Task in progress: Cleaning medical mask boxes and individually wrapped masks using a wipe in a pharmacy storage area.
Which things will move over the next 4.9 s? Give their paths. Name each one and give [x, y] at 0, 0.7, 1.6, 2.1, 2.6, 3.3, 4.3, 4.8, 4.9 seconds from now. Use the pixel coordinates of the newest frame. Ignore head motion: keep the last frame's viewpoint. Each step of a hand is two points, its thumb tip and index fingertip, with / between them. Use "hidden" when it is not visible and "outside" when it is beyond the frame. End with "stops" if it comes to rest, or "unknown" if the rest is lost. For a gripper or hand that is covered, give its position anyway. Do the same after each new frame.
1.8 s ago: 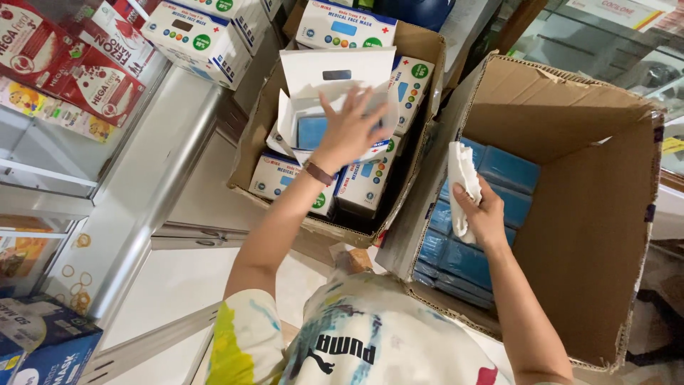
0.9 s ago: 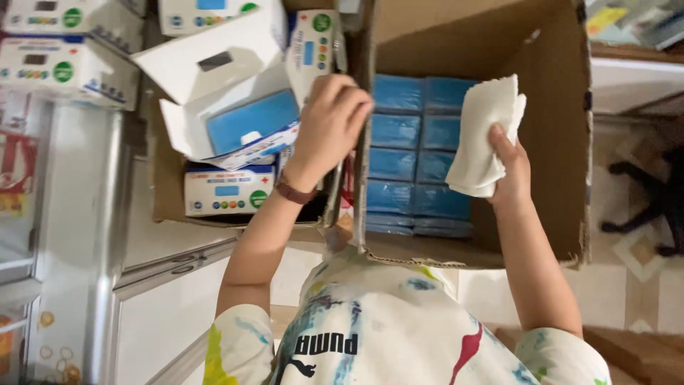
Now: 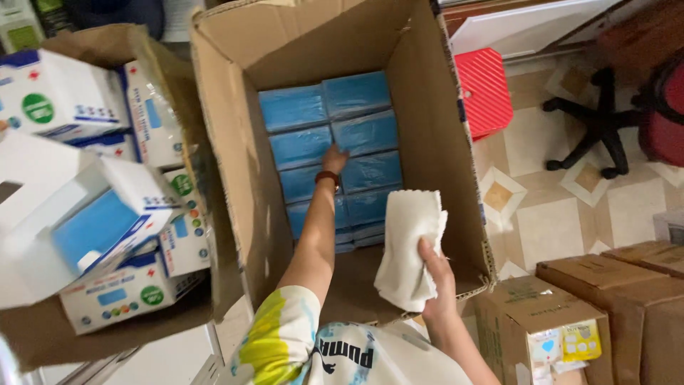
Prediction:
white wiping cloth: [410, 248] [409, 239] [265, 245] [215, 247] [229, 230] [320, 229] [246, 264] [274, 257] [297, 232]
wrapped blue mask pack: [366, 134] [361, 136] [257, 211] [236, 194] [226, 207] [254, 190] [236, 204] [182, 220] [122, 239]
left hand: [349, 150]/[337, 142] [357, 136]/[352, 124] [212, 212]/[273, 180] [196, 198]/[243, 164] [178, 205]/[232, 166] [227, 211]/[249, 168] [180, 211]/[242, 199] [156, 254]/[163, 204] [91, 287]/[84, 229]
right hand: [426, 241]/[416, 227] [425, 232]/[409, 219] [280, 271]/[270, 245] [240, 273]/[189, 256] [244, 254]/[218, 224] [315, 240]/[321, 196] [267, 276]/[212, 275] [304, 271]/[268, 265] [310, 255]/[296, 231]

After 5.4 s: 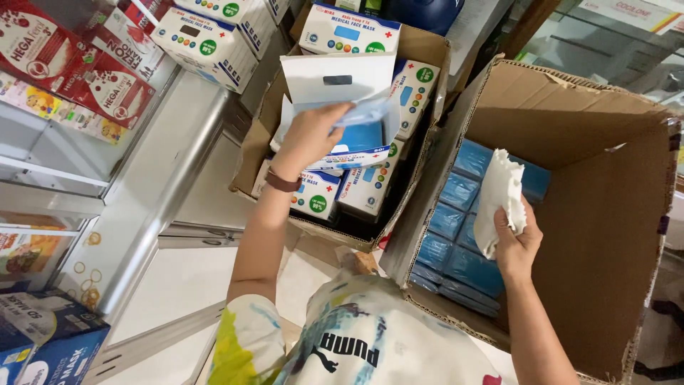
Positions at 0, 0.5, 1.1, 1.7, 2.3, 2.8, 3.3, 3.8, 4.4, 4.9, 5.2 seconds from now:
white wiping cloth: [499, 201] [497, 204] [492, 205] [515, 199] [624, 262] [570, 266] [563, 269] [582, 258] [576, 194] [447, 202] [452, 178]
wrapped blue mask pack: [351, 111] [344, 130] [343, 132] [340, 130] [346, 133] stops
wrapped blue mask pack: [473, 159] [473, 159] [473, 159] [473, 159] [473, 159] [473, 159] [470, 150] [490, 144] [582, 185] [488, 158] [498, 155]
left hand: [343, 126]/[353, 102] [356, 145]/[364, 122] [370, 173]/[357, 152] [373, 162]/[362, 145] [562, 185]/[557, 171] [470, 164]/[466, 162] [453, 153]/[453, 163] [478, 141]/[472, 141] [536, 186]/[541, 176] [450, 123]/[498, 129] [453, 128]/[507, 138]
right hand: [499, 211]/[509, 192] [496, 213]/[506, 194] [492, 213]/[501, 194] [516, 208]/[522, 194] [633, 269]/[653, 261] [590, 273]/[584, 266] [585, 274]/[573, 266] [605, 262]/[595, 253] [556, 214]/[596, 189] [438, 232]/[444, 192] [439, 205]/[443, 165]

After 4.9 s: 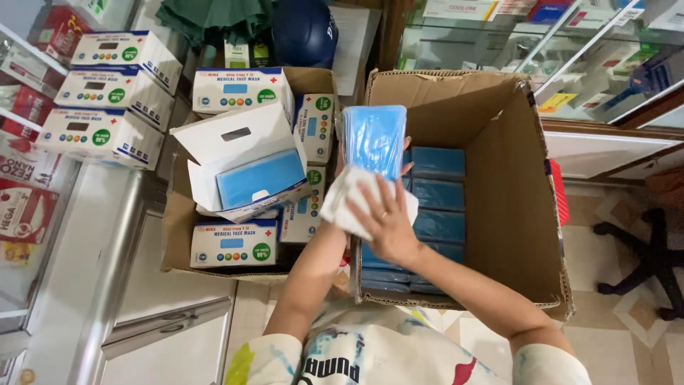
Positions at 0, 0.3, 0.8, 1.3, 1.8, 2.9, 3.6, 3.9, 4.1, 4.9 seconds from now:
white wiping cloth: [361, 201] [357, 178] [380, 156] [394, 179] [421, 182] [401, 160] [396, 183] [395, 183] [391, 185] [391, 189]
wrapped blue mask pack: [375, 152] [382, 146] [371, 151] [380, 149] [378, 143] [394, 159] [353, 127] [266, 118] [255, 144] [254, 169]
left hand: [342, 131]/[385, 123] [348, 134]/[395, 128] [344, 138]/[379, 125] [358, 146]/[390, 129] [362, 148]/[379, 137] [371, 149]/[395, 144] [337, 129]/[337, 109] [259, 140]/[247, 110] [250, 156]/[243, 130] [284, 183]/[275, 162]
right hand: [367, 230]/[353, 194] [359, 206]/[342, 170] [384, 189]/[384, 151] [379, 208]/[393, 170] [421, 181]/[412, 174] [405, 187]/[387, 157] [426, 207]/[394, 178] [417, 204]/[395, 177] [413, 206]/[390, 181] [410, 210]/[391, 184]

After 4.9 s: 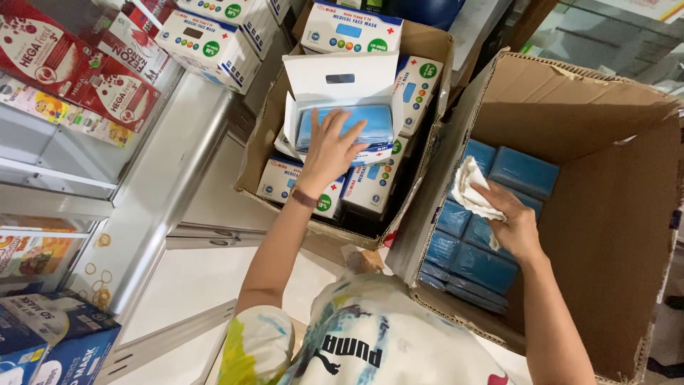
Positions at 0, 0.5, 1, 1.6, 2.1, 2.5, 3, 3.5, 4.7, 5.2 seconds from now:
white wiping cloth: [474, 190] [473, 193] [470, 192] [615, 237] [564, 237] [553, 238] [557, 234] [643, 208] [551, 117] [525, 180]
wrapped blue mask pack: [524, 172] [524, 172] [524, 172] [524, 172] [524, 172] [514, 164] [533, 157] [602, 187] [504, 167] [512, 151]
left hand: [367, 149]/[366, 125] [375, 170]/[367, 146] [381, 170]/[379, 148] [504, 195]/[506, 172] [499, 180]/[491, 170] [490, 172]/[478, 162] [523, 155]/[514, 150] [605, 156]/[593, 151] [489, 131]/[520, 127] [488, 137]/[512, 139]
right hand: [486, 218]/[478, 185] [485, 223]/[476, 187] [484, 223]/[475, 189] [621, 234]/[630, 223] [576, 278]/[585, 232] [573, 274]/[565, 232] [573, 273]/[570, 228] [623, 230]/[665, 203] [529, 160]/[554, 111] [506, 208]/[530, 174]

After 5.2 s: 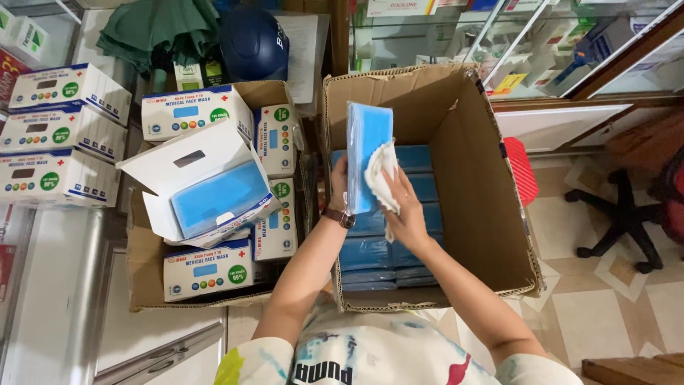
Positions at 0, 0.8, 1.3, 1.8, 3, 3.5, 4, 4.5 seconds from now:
white wiping cloth: [383, 176] [440, 168] [379, 189] [402, 142] [418, 193] [413, 197] [410, 198] [331, 154]
wrapped blue mask pack: [369, 155] [375, 157] [385, 154] [384, 164] [180, 179] [222, 172] [227, 187] [228, 189]
left hand: [346, 151]/[367, 144] [364, 156]/[378, 146] [358, 148]/[388, 149] [377, 160]/[388, 143] [193, 202]/[174, 187] [238, 195]/[212, 186] [243, 200]/[246, 177] [263, 218]/[249, 195]
right hand: [383, 205]/[381, 171] [440, 173]/[442, 160] [386, 212]/[360, 186] [410, 177]/[403, 141] [416, 192]/[418, 173] [412, 196]/[415, 177] [410, 197]/[412, 176] [361, 176]/[326, 157]

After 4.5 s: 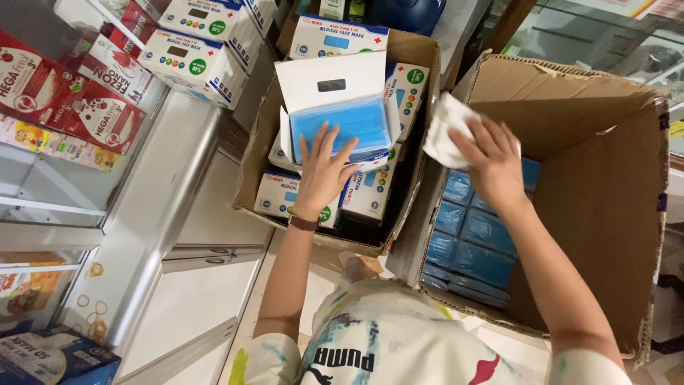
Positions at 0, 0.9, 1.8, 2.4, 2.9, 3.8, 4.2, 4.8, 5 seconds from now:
white medical face mask box: [337, 118] [338, 115] [339, 118] [338, 120] [334, 127] [337, 143] stops
wrapped blue mask pack: [340, 128] [347, 129] [348, 127] [349, 127] [346, 133] [352, 141] hidden hidden hidden
left hand: [360, 169]/[358, 142] [350, 167]/[345, 164] [349, 138]/[347, 117] [349, 139]/[346, 117] [297, 139]/[289, 119] [360, 184]/[357, 157] [352, 187]/[352, 160] [322, 167]/[321, 147] [322, 168]/[322, 148]
right hand: [475, 164]/[452, 132] [385, 137]/[393, 116] [393, 135]/[389, 116] [393, 144]/[403, 130] [390, 135]/[396, 102] [390, 127]/[384, 105] [390, 148]/[385, 125] [390, 160]/[382, 132] [395, 156]/[384, 130]

